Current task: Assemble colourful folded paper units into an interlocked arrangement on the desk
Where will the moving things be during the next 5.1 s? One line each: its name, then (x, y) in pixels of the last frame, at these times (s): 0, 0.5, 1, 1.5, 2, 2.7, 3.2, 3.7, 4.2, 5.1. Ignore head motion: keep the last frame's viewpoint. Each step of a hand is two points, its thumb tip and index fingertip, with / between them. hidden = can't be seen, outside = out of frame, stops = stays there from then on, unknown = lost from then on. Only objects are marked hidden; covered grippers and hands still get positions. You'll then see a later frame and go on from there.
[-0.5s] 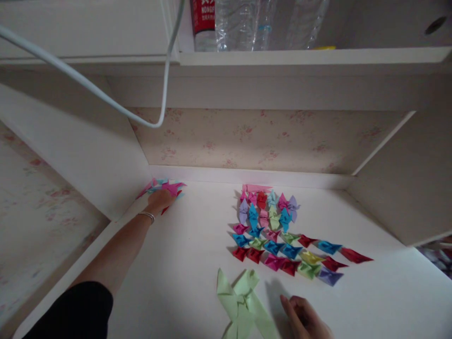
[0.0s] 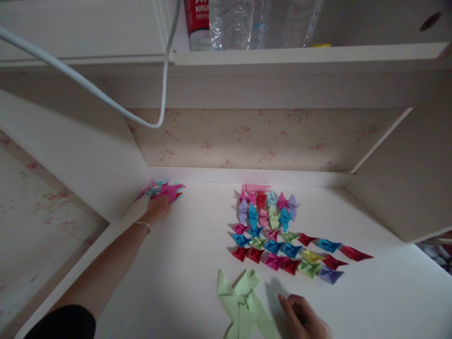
red folded paper triangle: (174, 197) (179, 199) (184, 202) (200, 198) (214, 199) (221, 185) (213, 197) (218, 194) (230, 190) (236, 175)

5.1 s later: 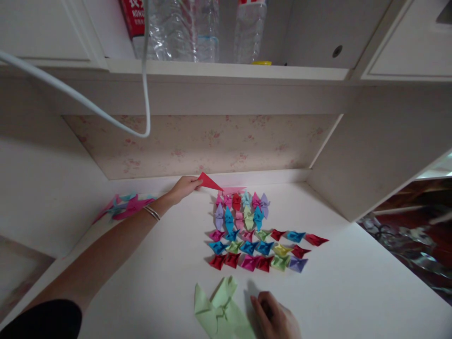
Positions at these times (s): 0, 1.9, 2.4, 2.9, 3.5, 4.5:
red folded paper triangle: (208, 182) (236, 189) stops
light blue folded paper triangle: hidden (128, 229) (128, 229) (128, 229) (128, 229) (138, 225)
left hand: (204, 181)/(204, 185) (231, 188)/(226, 184) (213, 175)/(209, 182) (159, 252)/(155, 268) (154, 262)/(157, 266) (159, 261)/(162, 272)

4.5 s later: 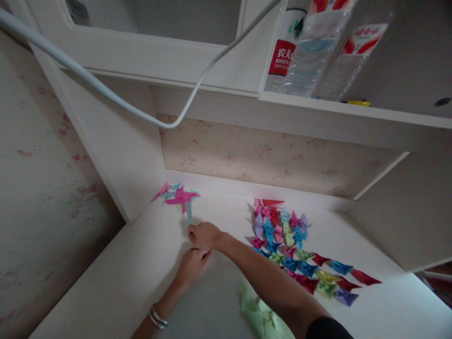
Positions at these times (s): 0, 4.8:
light blue folded paper triangle: (189, 213) (277, 202)
left hand: (212, 249)/(211, 261) (168, 201)/(167, 203)
right hand: (191, 237)/(190, 235) (311, 311)/(309, 329)

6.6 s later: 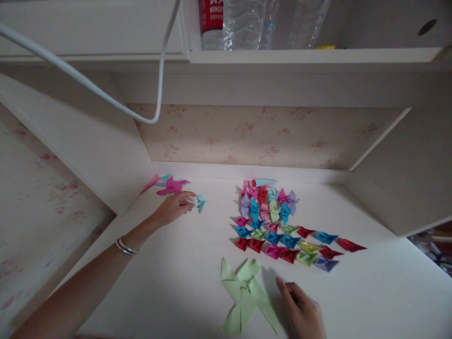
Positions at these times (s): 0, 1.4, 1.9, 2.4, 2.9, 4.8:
light blue origami butterfly: (200, 202) (206, 219) (205, 219) (246, 205) (305, 214) (294, 219)
left hand: (195, 205)/(196, 199) (199, 205)/(199, 208) (204, 216)/(204, 220) (241, 201)/(242, 203) (298, 210)/(299, 213) (200, 235)/(190, 245)

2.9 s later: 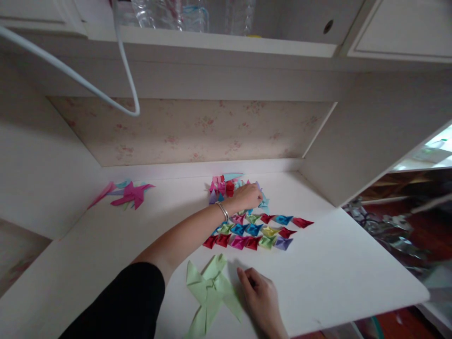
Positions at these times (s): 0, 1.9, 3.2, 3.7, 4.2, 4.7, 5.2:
magenta paper pinwheel: (133, 195) (133, 195) (127, 194) (128, 194) (134, 191) (149, 196) (211, 269)
left hand: (258, 200)/(259, 202) (160, 243)/(148, 257) (159, 244)/(156, 256) (157, 247)/(161, 254) (159, 240)/(155, 254) (160, 242)/(155, 256) (161, 244)/(153, 258)

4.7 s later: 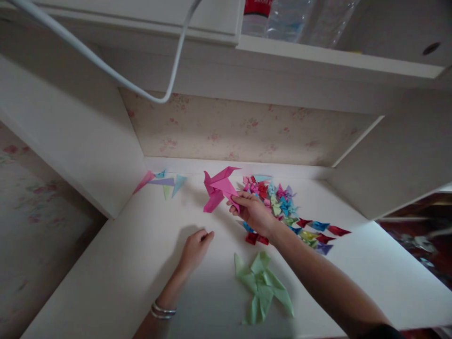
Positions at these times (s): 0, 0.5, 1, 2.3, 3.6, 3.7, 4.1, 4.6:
magenta paper pinwheel: (220, 188) (289, 263) (278, 272) (294, 285) stops
light blue folded paper triangle: (179, 183) (179, 183) (179, 183) (179, 183) (181, 181) (180, 181) (212, 190) (244, 215)
left hand: (213, 232)/(207, 245) (215, 234)/(208, 246) (257, 261)/(258, 267) (267, 274)/(266, 277) (176, 196)/(176, 195) (177, 196)/(178, 194) (211, 209)/(208, 205) (246, 237)/(246, 238)
right hand: (232, 198)/(231, 200) (300, 273)/(299, 277) (295, 283)/(281, 270) (300, 281)/(298, 289) (310, 267)/(316, 287) (312, 268)/(320, 288) (283, 249)/(285, 264) (251, 229)/(244, 221)

